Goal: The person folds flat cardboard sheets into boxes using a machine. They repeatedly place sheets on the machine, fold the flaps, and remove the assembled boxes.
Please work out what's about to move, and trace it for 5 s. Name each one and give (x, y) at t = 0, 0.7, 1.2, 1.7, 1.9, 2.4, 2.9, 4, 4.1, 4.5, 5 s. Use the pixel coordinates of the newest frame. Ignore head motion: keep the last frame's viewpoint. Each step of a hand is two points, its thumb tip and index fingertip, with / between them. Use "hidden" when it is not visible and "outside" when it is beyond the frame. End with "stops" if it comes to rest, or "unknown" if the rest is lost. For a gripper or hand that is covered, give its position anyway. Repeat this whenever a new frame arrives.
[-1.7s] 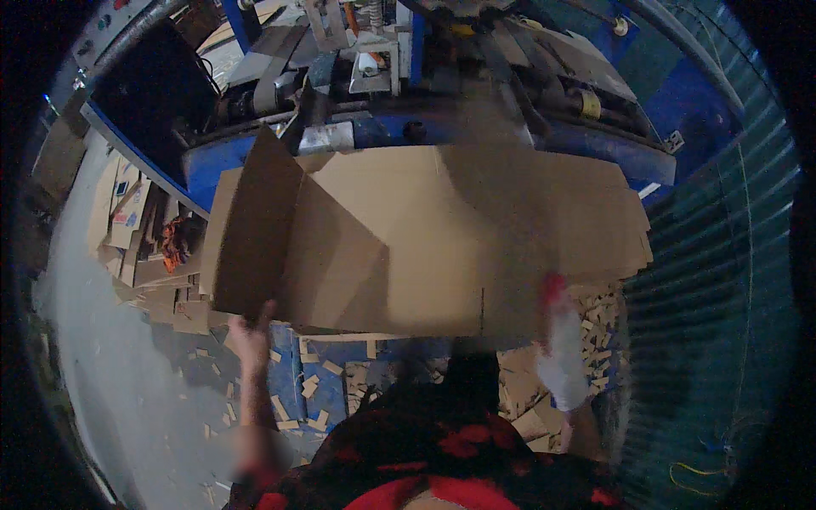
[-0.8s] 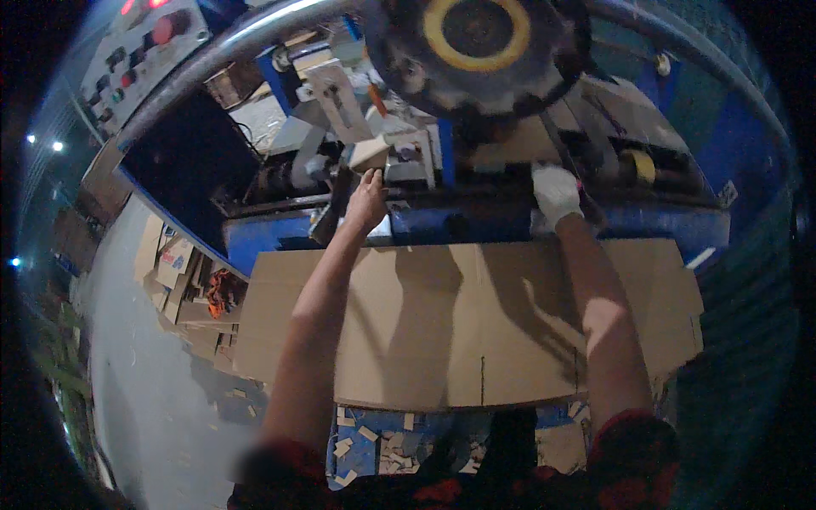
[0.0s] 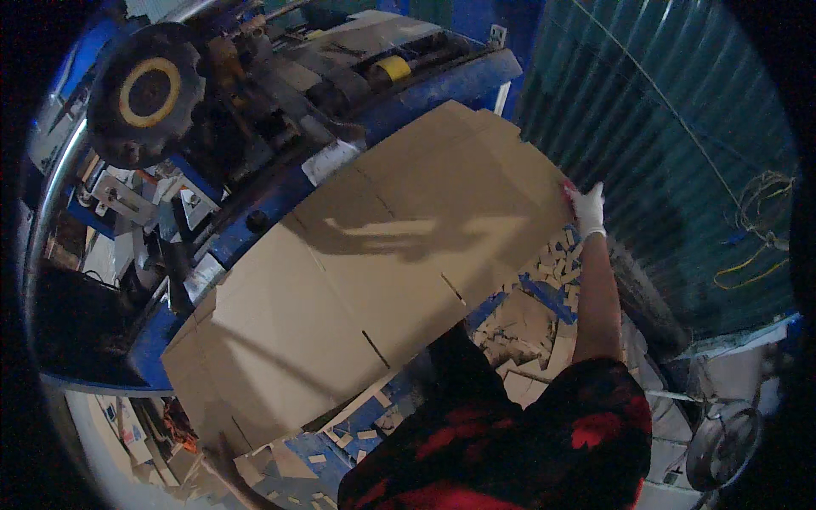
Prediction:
brown cardboard box sheet: (363, 268) (341, 302) (304, 313) (264, 222) (246, 193) hidden hidden hidden hidden hidden hidden
brown cardboard box sheet: hidden hidden (317, 296) (317, 296) (317, 296) (300, 306) (328, 303) (248, 172) (250, 154) hidden hidden
left hand: (221, 436)/(213, 442) (208, 441)/(182, 448) (261, 420)/(236, 404) (225, 315)/(206, 291) (199, 270)/(189, 257) (216, 406)/(196, 411) (239, 445)/(222, 455) (189, 261)/(179, 242) (195, 248)/(186, 229) (217, 352)/(202, 340) (220, 361)/(203, 350)
right hand: (563, 188)/(577, 180) (537, 221)/(540, 206) (434, 305)/(398, 302) (361, 200)/(331, 201) (325, 158)/(302, 153) (419, 209)/(407, 183) (535, 231)/(542, 220) (310, 157)/(298, 150) (310, 156)/(301, 148) (433, 114)/(431, 90) (469, 109)/(477, 108)

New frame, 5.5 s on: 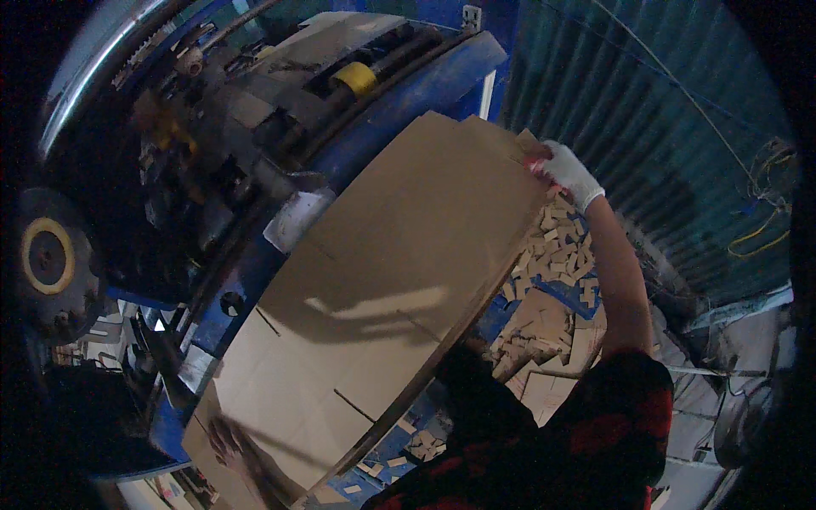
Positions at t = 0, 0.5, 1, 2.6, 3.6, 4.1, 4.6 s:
brown cardboard box sheet: (370, 300) (370, 300) (370, 318) (255, 240) hidden hidden hidden
brown cardboard box sheet: hidden hidden hidden (324, 367) (339, 379) (341, 382) (240, 290)
small cardboard scrap: (530, 147) (571, 144) hidden hidden hidden hidden hidden
left hand: (232, 430)/(215, 421) (232, 433)/(214, 421) (272, 438)/(244, 425) (201, 366)/(179, 352) outside (309, 499)/(283, 489) (226, 394)/(193, 375)
right hand: (530, 158)/(531, 149) (573, 157)/(574, 152) (536, 273)/(523, 262) (297, 228)/(271, 227) (559, 267)/(576, 241) (455, 381)/(416, 386) (325, 265)/(291, 272)

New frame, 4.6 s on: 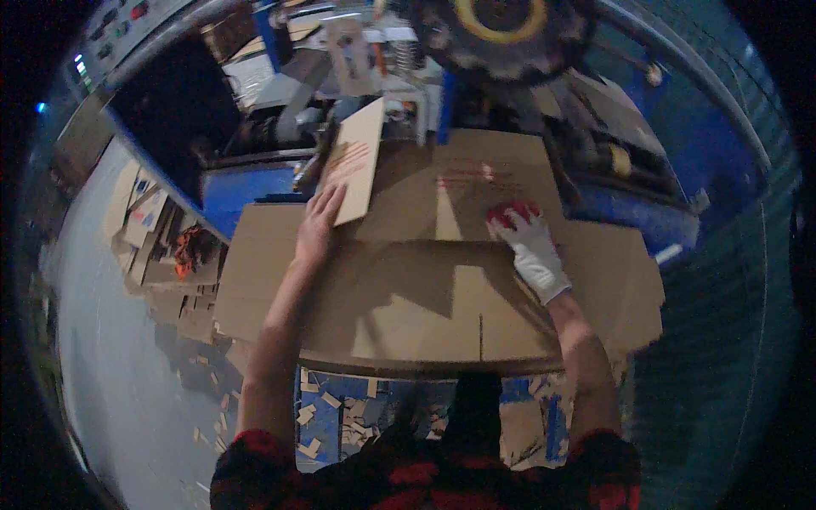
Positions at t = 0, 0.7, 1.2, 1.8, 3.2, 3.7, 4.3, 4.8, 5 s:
brown cardboard box sheet: hidden hidden hidden (602, 306) (451, 324) (464, 338) (439, 303) (436, 197) (439, 150)
left hand: (342, 224)/(343, 185) (238, 307)/(218, 296) (221, 323)/(200, 312) (301, 337)/(307, 303) (236, 326)/(215, 313) (222, 347)/(208, 323) (327, 337)/(330, 301) (346, 228)/(354, 196) (355, 172)/(361, 142)
right hand: (521, 241)/(499, 219) (563, 312)/(574, 284) (614, 371)/(626, 364) (507, 367)/(487, 349) (559, 378)/(581, 352) (616, 390)/(624, 375) (527, 382)/(514, 356) (528, 257)/(511, 236) (524, 193)/(510, 175)

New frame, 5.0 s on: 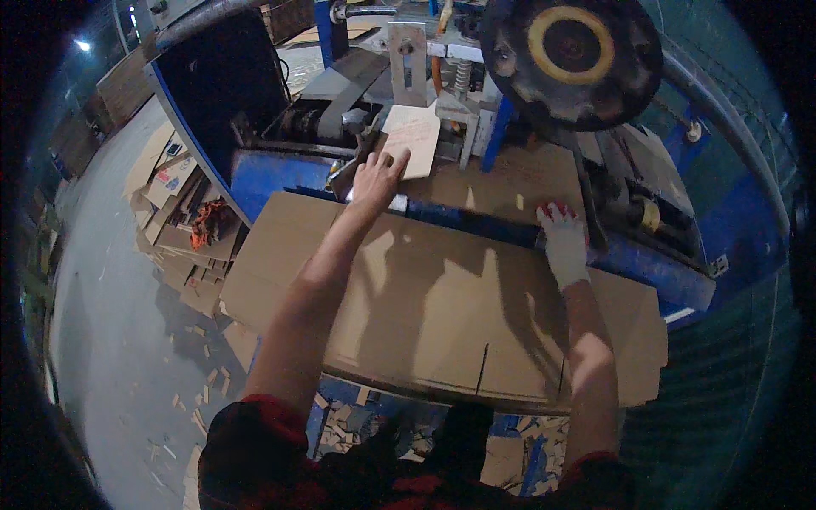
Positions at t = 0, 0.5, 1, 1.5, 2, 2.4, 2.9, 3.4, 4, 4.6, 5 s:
brown cardboard box sheet: (440, 306) (424, 302) (422, 318) (407, 319) (414, 323) (436, 316) (474, 225) hidden hidden hidden hidden
brown cardboard box sheet: hidden hidden hidden (600, 367) (600, 367) (600, 367) (600, 367) (600, 367) (482, 352) (435, 356) (437, 342)
left hand: (390, 181)/(402, 152) (258, 280)/(239, 264) (239, 309)/(219, 290) (278, 327)/(277, 302) (320, 346)/(349, 326) (316, 324)/(331, 295) (363, 246)/(373, 212) (344, 218)/(351, 199) (234, 291)/(220, 276) (285, 339)/(287, 311) (321, 359)/(334, 324)
right hand: (553, 233)/(543, 213) (584, 353)/(597, 328) (609, 426)/(616, 417) (497, 432)/(506, 406) (492, 416)/(482, 397) (503, 408)/(494, 386) (531, 301)/(520, 281) (560, 249)/(562, 224) (598, 456)/(617, 462) (471, 448)/(478, 416) (491, 444)/(486, 421)

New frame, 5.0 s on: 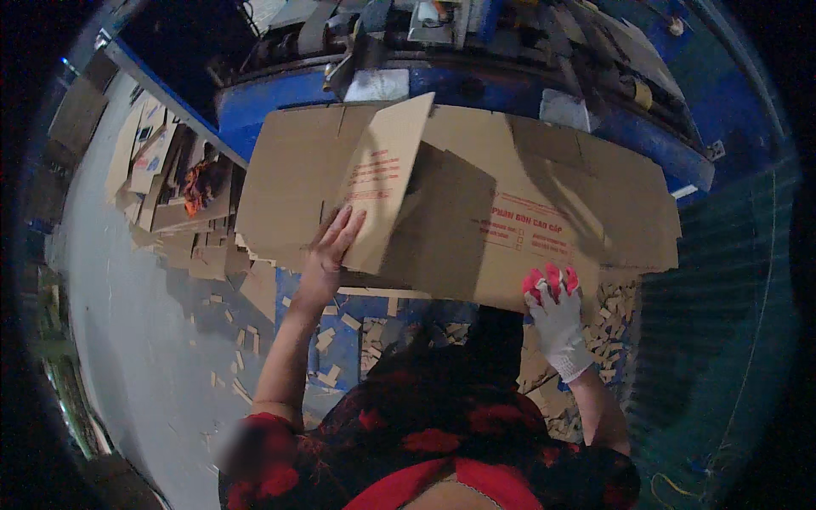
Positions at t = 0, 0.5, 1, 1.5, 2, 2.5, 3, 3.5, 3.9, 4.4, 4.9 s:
brown cardboard box sheet: (465, 217) (466, 214) (477, 123) (464, 37) hidden hidden hidden hidden hidden hidden hidden
brown cardboard box sheet: (625, 210) (625, 210) (625, 210) (625, 210) (440, 208) (470, 217) (462, 223) (468, 144) (473, 70) hidden hidden
brown cardboard box sheet: hidden hidden hidden hidden hidden hidden (623, 215) (623, 215) (623, 215) (438, 181) (459, 212)
left hand: (354, 260)/(361, 216) (362, 251)/(378, 220) (361, 159)/(368, 128) (401, 78)/(397, 53) (273, 241)/(246, 233) (264, 238)/(245, 232) (372, 271)/(400, 241) (368, 182)/(380, 151) (390, 91)/(395, 59) (261, 214)/(238, 205) (252, 247)/(225, 239)
right hand: (537, 315)/(528, 291) (545, 308)/(537, 285) (554, 198)/(541, 177) (552, 88)/(541, 65) (596, 271)/(611, 247) (631, 305)/(642, 297) (557, 309)/(544, 284) (556, 214)/(542, 191) (554, 114)/(537, 87) (597, 217)/(600, 192) (633, 307)/(648, 311)

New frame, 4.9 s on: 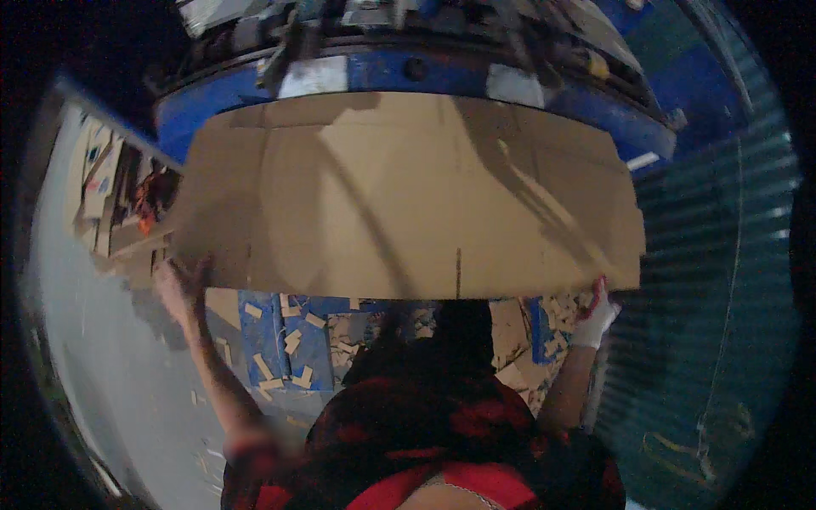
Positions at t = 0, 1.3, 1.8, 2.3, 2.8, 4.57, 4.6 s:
brown cardboard box sheet: (408, 198) (392, 208) (399, 208) (373, 209) (364, 209) (441, 208) (446, 207)
left hand: (203, 260)/(176, 255) (290, 267)/(306, 233) (287, 274)/(307, 233) (315, 260)/(308, 215) (267, 175)/(268, 187) (318, 228)/(318, 199) (318, 229)/(318, 199)
right hand: (601, 278)/(616, 280) (489, 293)/(476, 270) (521, 208)/(534, 187) (422, 205)/(431, 168) (348, 213)/(361, 166) (583, 159)/(597, 148) (587, 159)/(601, 149)

